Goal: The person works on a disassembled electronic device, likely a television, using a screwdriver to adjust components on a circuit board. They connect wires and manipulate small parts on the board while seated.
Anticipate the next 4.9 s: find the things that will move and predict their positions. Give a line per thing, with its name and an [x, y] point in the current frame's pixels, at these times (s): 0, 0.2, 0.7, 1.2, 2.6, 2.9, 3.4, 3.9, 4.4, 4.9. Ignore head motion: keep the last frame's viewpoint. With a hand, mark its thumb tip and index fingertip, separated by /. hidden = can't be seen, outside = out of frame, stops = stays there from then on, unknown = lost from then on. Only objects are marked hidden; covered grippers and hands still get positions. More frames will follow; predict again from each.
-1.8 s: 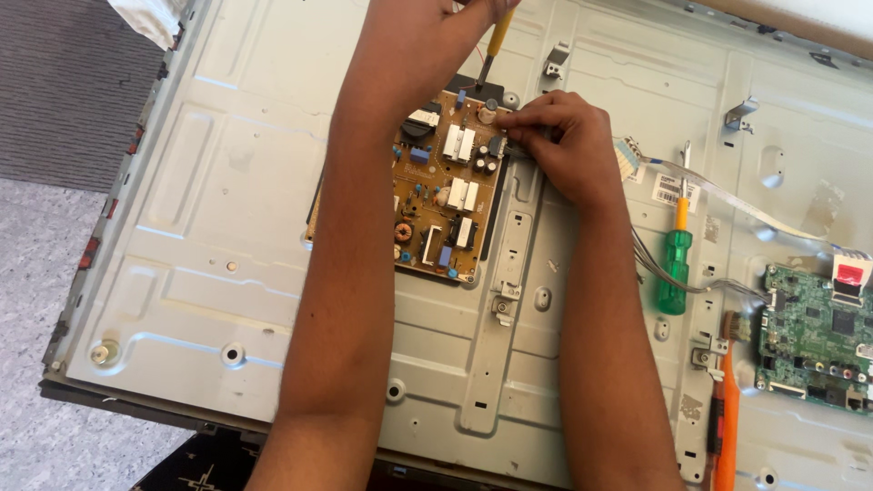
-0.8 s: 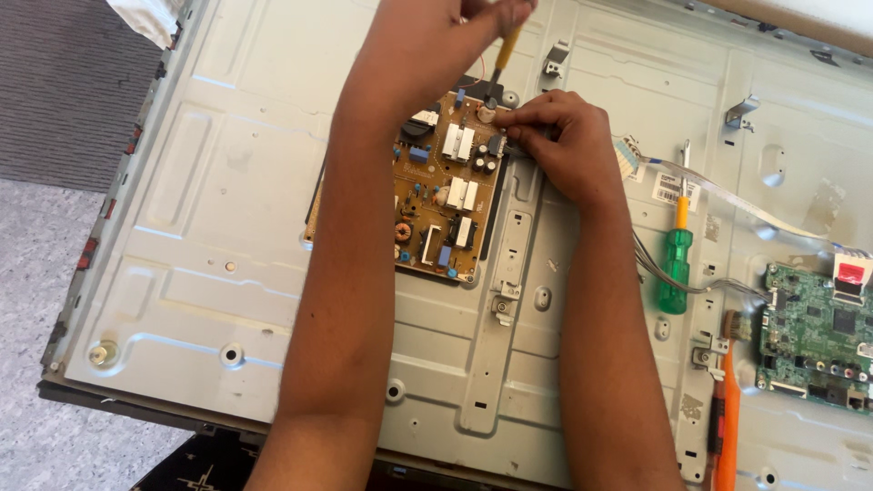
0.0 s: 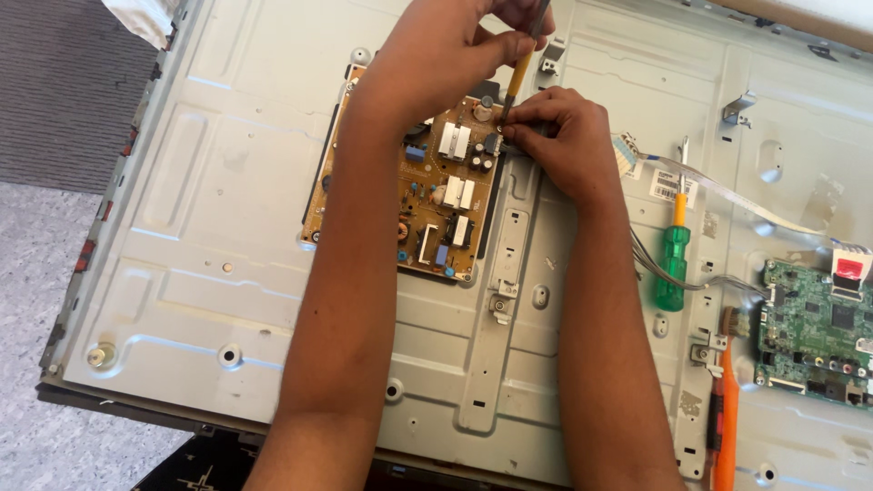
thin yellow double-ended screwdriver: [524, 63] [527, 64] [529, 68] [524, 66] [530, 68] [532, 68] [526, 70] [529, 73] [533, 79] [530, 73]
left hand: [529, 43]/[533, 28] [528, 46]/[535, 29] [531, 50]/[537, 29] [549, 41]/[534, 24] [565, 42]/[529, 34] [555, 41]/[535, 25] [561, 49]/[528, 40] [559, 47]/[540, 33] [559, 63]/[541, 41] [557, 48]/[534, 37]

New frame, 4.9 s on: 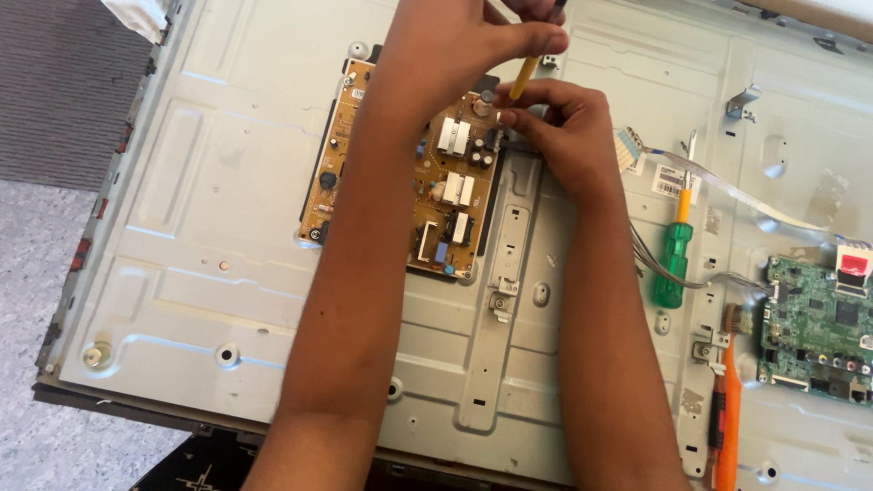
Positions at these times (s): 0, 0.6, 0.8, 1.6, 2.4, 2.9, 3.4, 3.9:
left hand: [558, 40]/[535, 28] [563, 31]/[549, 12] [572, 47]/[552, 25] [559, 59]/[539, 38] [554, 60]/[546, 39] [560, 44]/[568, 27] [544, 65]/[542, 36] [541, 55]/[540, 34]
right hand: [503, 117]/[505, 92] [506, 110]/[515, 93] [500, 114]/[515, 101] [501, 114]/[513, 94] [516, 101]/[519, 94] [527, 88]/[517, 81] [506, 92]/[513, 89] [514, 85]/[513, 81]

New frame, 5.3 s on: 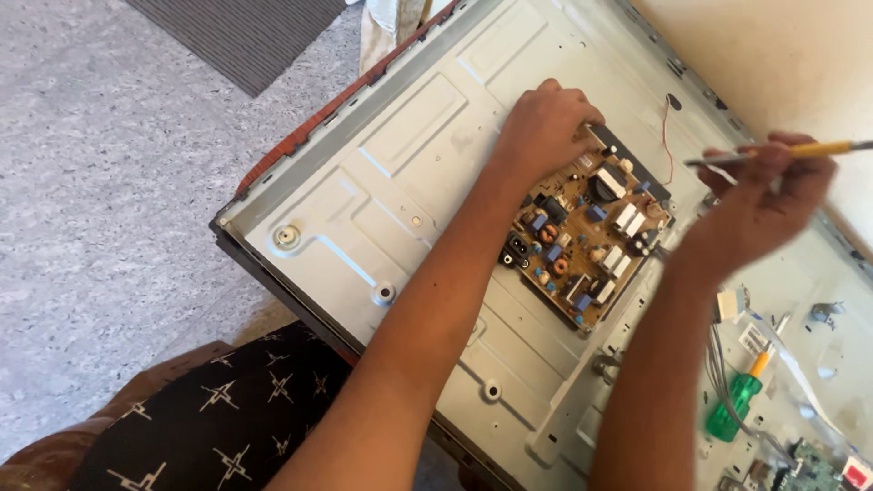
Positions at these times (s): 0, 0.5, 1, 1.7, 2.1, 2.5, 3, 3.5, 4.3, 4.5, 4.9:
thin yellow double-ended screwdriver: [788, 151] [657, 123] [648, 117] [656, 122] stops
left hand: [589, 146]/[598, 126] [565, 132]/[573, 128] [569, 129]/[577, 123] [569, 131]/[574, 125] [568, 133]/[574, 126] [572, 131]/[577, 124] [574, 133]/[570, 128] [577, 131]/[568, 126] [572, 137]/[578, 129] [575, 130]/[574, 126] [573, 137]/[577, 128]
right hand: [788, 148]/[775, 146] [643, 121]/[653, 103] [635, 114]/[643, 101] [642, 117]/[645, 109] [642, 117]/[646, 108] stops

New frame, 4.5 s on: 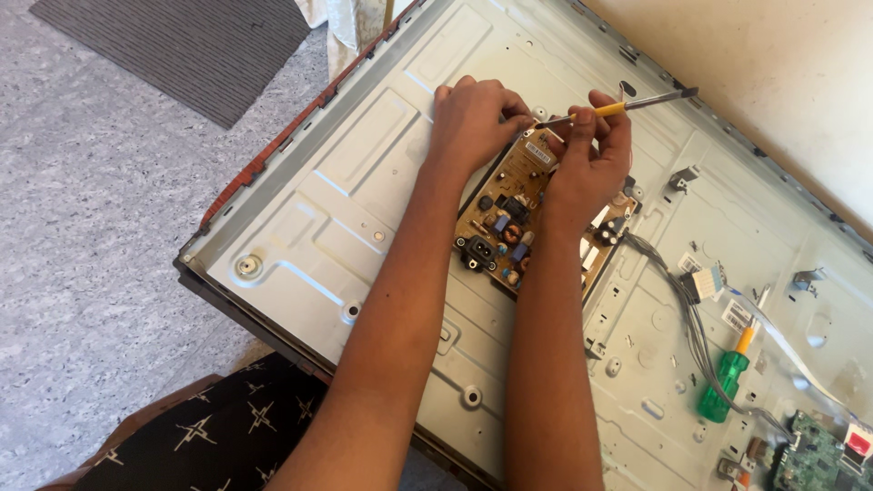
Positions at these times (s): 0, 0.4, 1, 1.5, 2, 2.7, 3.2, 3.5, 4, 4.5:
thin yellow double-ended screwdriver: [603, 110] [601, 109] [596, 109] [587, 107] [584, 109] [578, 109] [572, 100] [577, 102] stops
right hand: [585, 108]/[593, 96] [587, 108]/[593, 95] [579, 108]/[587, 95] [571, 107]/[580, 94] [569, 107]/[578, 97] [562, 106]/[571, 96] [558, 104]/[573, 77] [562, 108]/[569, 91] stops

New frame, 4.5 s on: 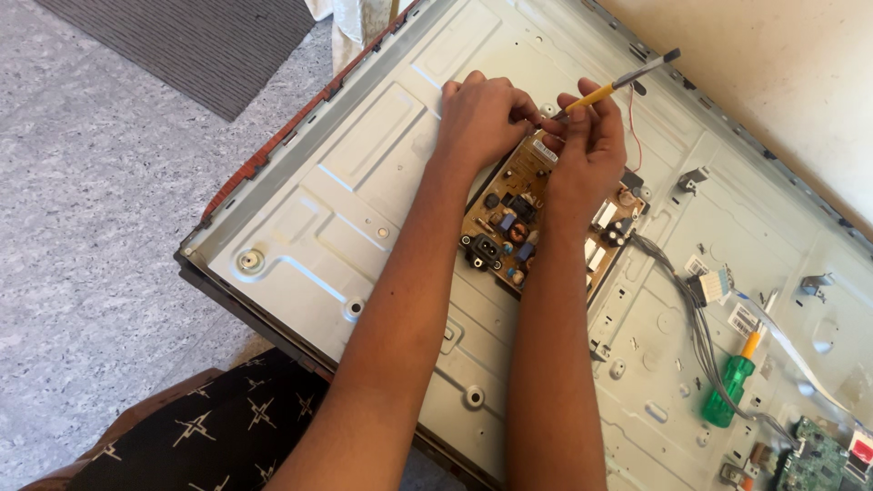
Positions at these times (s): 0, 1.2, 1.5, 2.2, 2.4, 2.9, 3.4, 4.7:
left hand: [528, 125]/[531, 121] [587, 111]/[565, 95] [584, 102]/[580, 86] [585, 104]/[571, 91] [584, 104]/[584, 87] [581, 99]/[577, 76] [578, 101]/[588, 76] [588, 93]/[590, 70]
right hand: [578, 106]/[585, 85] [573, 108]/[565, 96] [568, 104]/[575, 86] [568, 109]/[573, 88] [570, 106]/[584, 81] [567, 109]/[574, 91] [570, 111]/[581, 88] [563, 106]/[579, 83]

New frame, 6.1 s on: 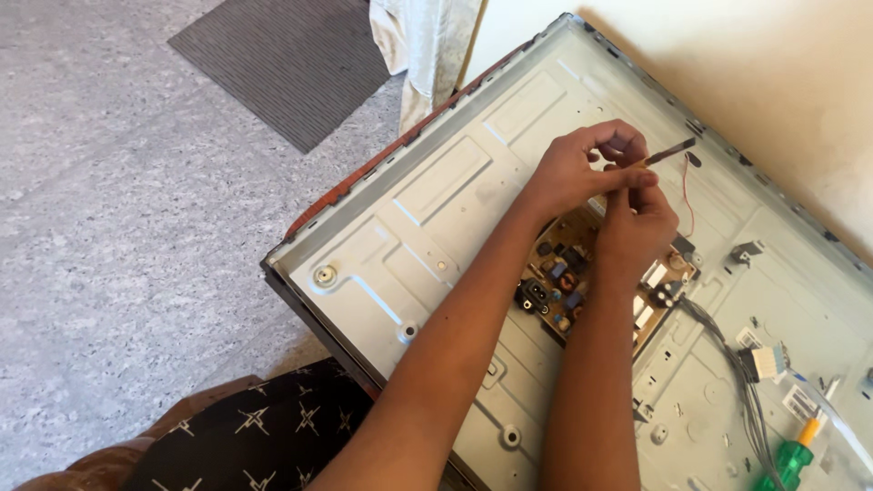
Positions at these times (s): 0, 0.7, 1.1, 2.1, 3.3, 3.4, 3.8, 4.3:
thin yellow double-ended screwdriver: [633, 168] [629, 158] [635, 162] [618, 144] [706, 427] [705, 426] [676, 409] [679, 423]
left hand: [653, 177]/[645, 156] [641, 167]/[629, 157] [643, 171]/[639, 156] [624, 129]/[626, 118] [487, 295]/[479, 249] [484, 295]/[478, 252] [483, 298]/[479, 256] [485, 300]/[482, 259]
right hand: [623, 166]/[616, 167] [624, 168]/[621, 167] [622, 169]/[618, 159] [613, 168]/[627, 153] [695, 450]/[711, 436] [695, 440]/[712, 425] [662, 424]/[688, 402] [676, 441]/[697, 427]

